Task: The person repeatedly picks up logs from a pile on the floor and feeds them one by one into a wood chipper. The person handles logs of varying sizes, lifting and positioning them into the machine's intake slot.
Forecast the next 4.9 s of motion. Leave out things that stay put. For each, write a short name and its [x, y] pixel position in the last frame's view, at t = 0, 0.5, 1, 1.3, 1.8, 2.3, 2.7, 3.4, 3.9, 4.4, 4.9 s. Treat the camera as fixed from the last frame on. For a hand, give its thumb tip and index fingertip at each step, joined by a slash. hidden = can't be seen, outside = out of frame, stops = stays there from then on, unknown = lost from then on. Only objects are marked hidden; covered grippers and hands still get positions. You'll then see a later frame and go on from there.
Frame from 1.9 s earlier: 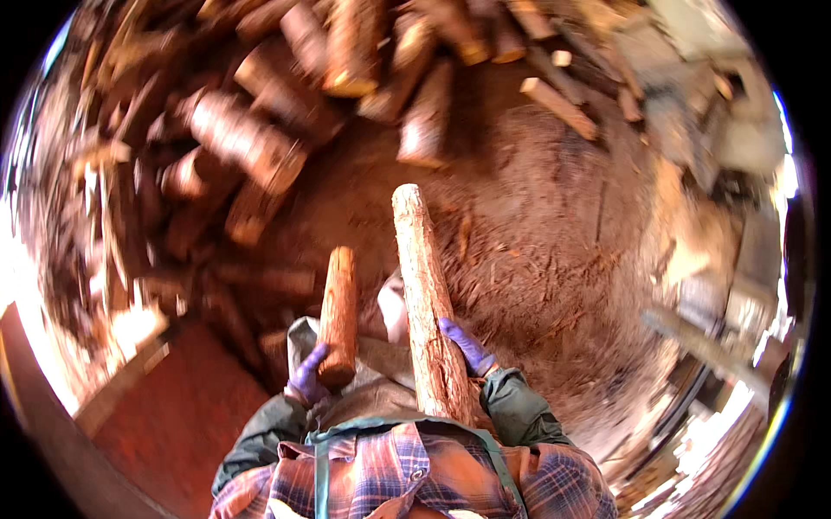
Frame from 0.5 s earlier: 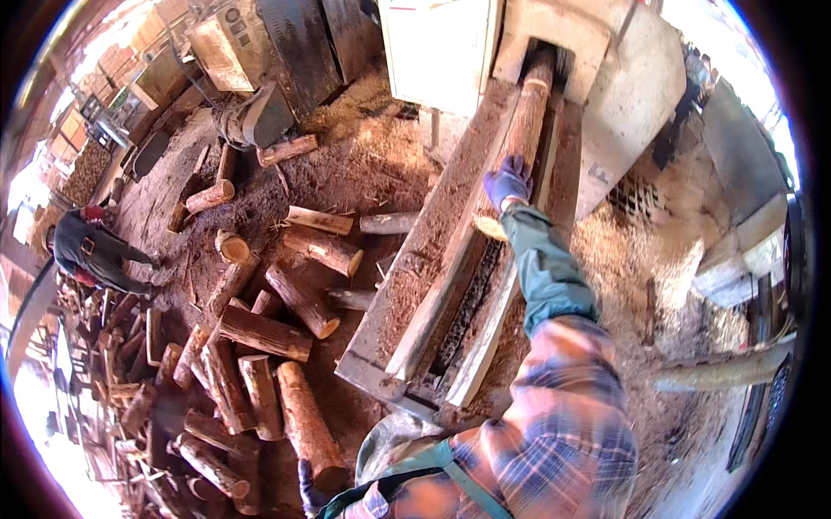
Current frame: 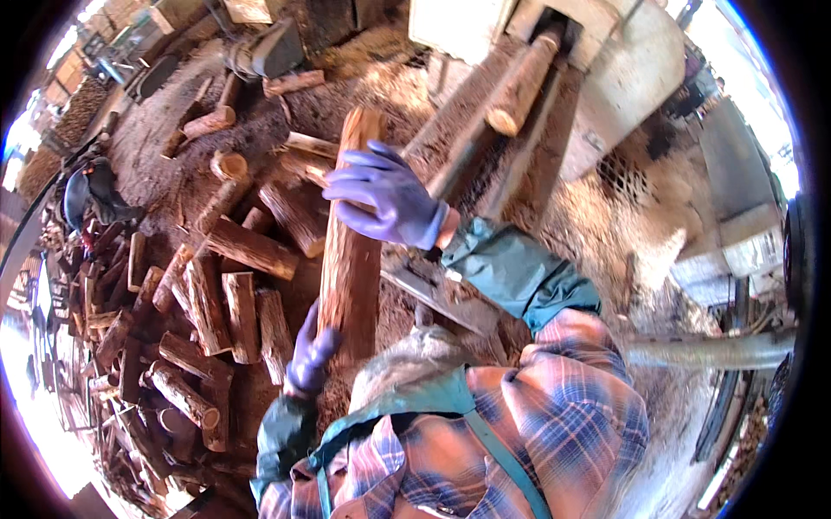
slim orange-brown log: [352, 244] [490, 179] [486, 192] [492, 226] stops
reddish stringy-bark log: [242, 459] [242, 459] [242, 459] [242, 459] [242, 459] [242, 459] [242, 459] [242, 459] [237, 457] [239, 496] [267, 511]
rough flaky-bark log: hidden hidden hidden hidden [232, 485] [232, 485] [232, 485] [239, 487] [249, 489] outside [249, 515]
left hand: [337, 332]/[333, 293] [439, 260]/[434, 238] outside outside outside unknown
right hand: [354, 200]/[347, 186] [450, 170]/[460, 175] [452, 153]/[448, 148] [322, 339]/[313, 337] [294, 471]/[293, 471] [252, 484]/[254, 482] [239, 487]/[242, 486] [261, 468]/[252, 449] [256, 465]/[252, 449] [241, 493]/[249, 498] [270, 514]/[279, 509]

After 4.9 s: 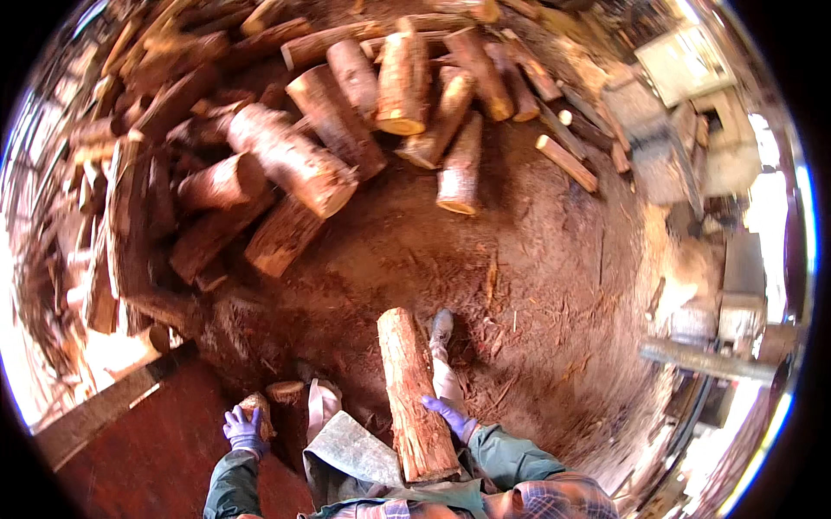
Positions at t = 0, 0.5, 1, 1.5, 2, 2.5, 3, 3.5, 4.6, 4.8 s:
reddish stringy-bark log: [415, 396] [599, 325] [694, 212] [726, 148] [715, 137] [715, 137] [715, 137] [715, 137] hidden hidden
rough flaky-bark log: [256, 418] [361, 317] [560, 180] [575, 149] [592, 151] [602, 193] [652, 139] [697, 153] hidden hidden
left hand: [268, 443]/[255, 409] [384, 369]/[360, 300] [582, 196]/[582, 147] [610, 159]/[606, 128] [638, 159]/[624, 119] [692, 216]/[697, 185] [707, 167]/[677, 144] [702, 154]/[696, 147] [621, 328]/[601, 328] [595, 387]/[576, 388]
right hand: [424, 401]/[415, 396] [604, 351]/[578, 343] [692, 244]/[681, 230] [732, 153]/[722, 149] [691, 129]/[691, 125] [620, 165]/[603, 159] [686, 136]/[671, 126] [705, 143]/[709, 142] [629, 280]/[616, 275] [599, 331]/[582, 326]

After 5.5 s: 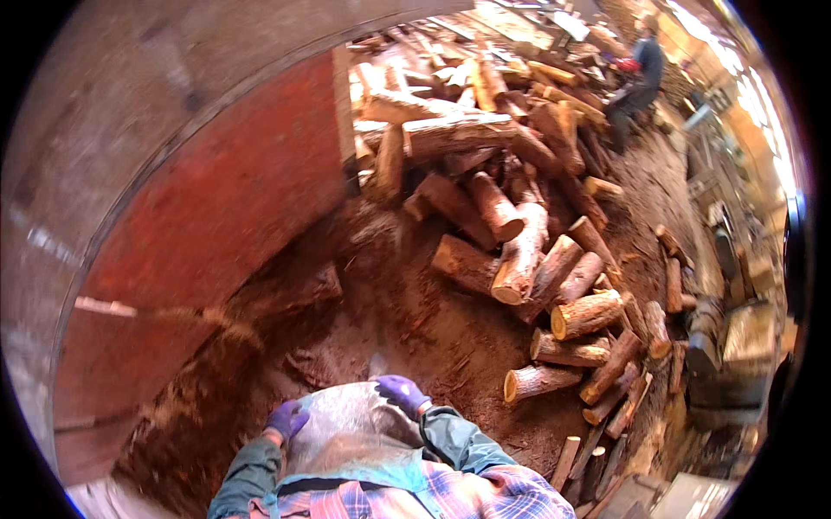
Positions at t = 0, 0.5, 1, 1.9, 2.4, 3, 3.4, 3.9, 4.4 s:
thick dirty brown log: [292, 296] [292, 296] [303, 298] [309, 320] [312, 317] [502, 318] [583, 262] [557, 238] [557, 238]
thick tapered reddish log: [495, 205] [495, 205] [495, 205] [495, 205] [495, 205] [495, 205] [495, 205] [491, 203] [465, 191]
left hand: [308, 417]/[302, 406] [269, 336]/[269, 336] [246, 288]/[244, 296] [249, 285]/[252, 292] [263, 285]/[272, 293] [518, 300]/[520, 294] [456, 296]/[450, 302] [473, 197]/[472, 207] [448, 181]/[456, 196]
right hand: [382, 379]/[376, 381] [365, 329]/[356, 330] [353, 289]/[345, 293] [370, 344]/[369, 346] [373, 351]/[361, 347] [426, 361]/[408, 349] [584, 283]/[574, 279] [518, 227]/[512, 229] [469, 190]/[467, 208]

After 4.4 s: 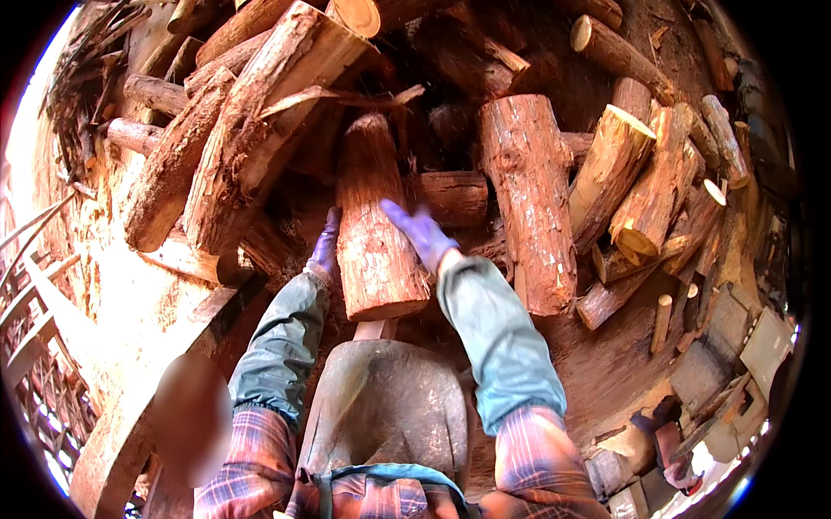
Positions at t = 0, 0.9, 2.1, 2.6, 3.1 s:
thick tapered reddish log: [377, 221] [661, 479] [728, 451] [733, 409] hidden
left hand: [333, 206]/[370, 211] [642, 481]/[642, 454] [736, 433]/[735, 427] [709, 435]/[710, 429] [676, 445]/[676, 436]
right hand: [383, 211]/[405, 209] [633, 501]/[639, 465] [723, 452]/[726, 441] [732, 399]/[732, 393] [729, 376]/[732, 367]

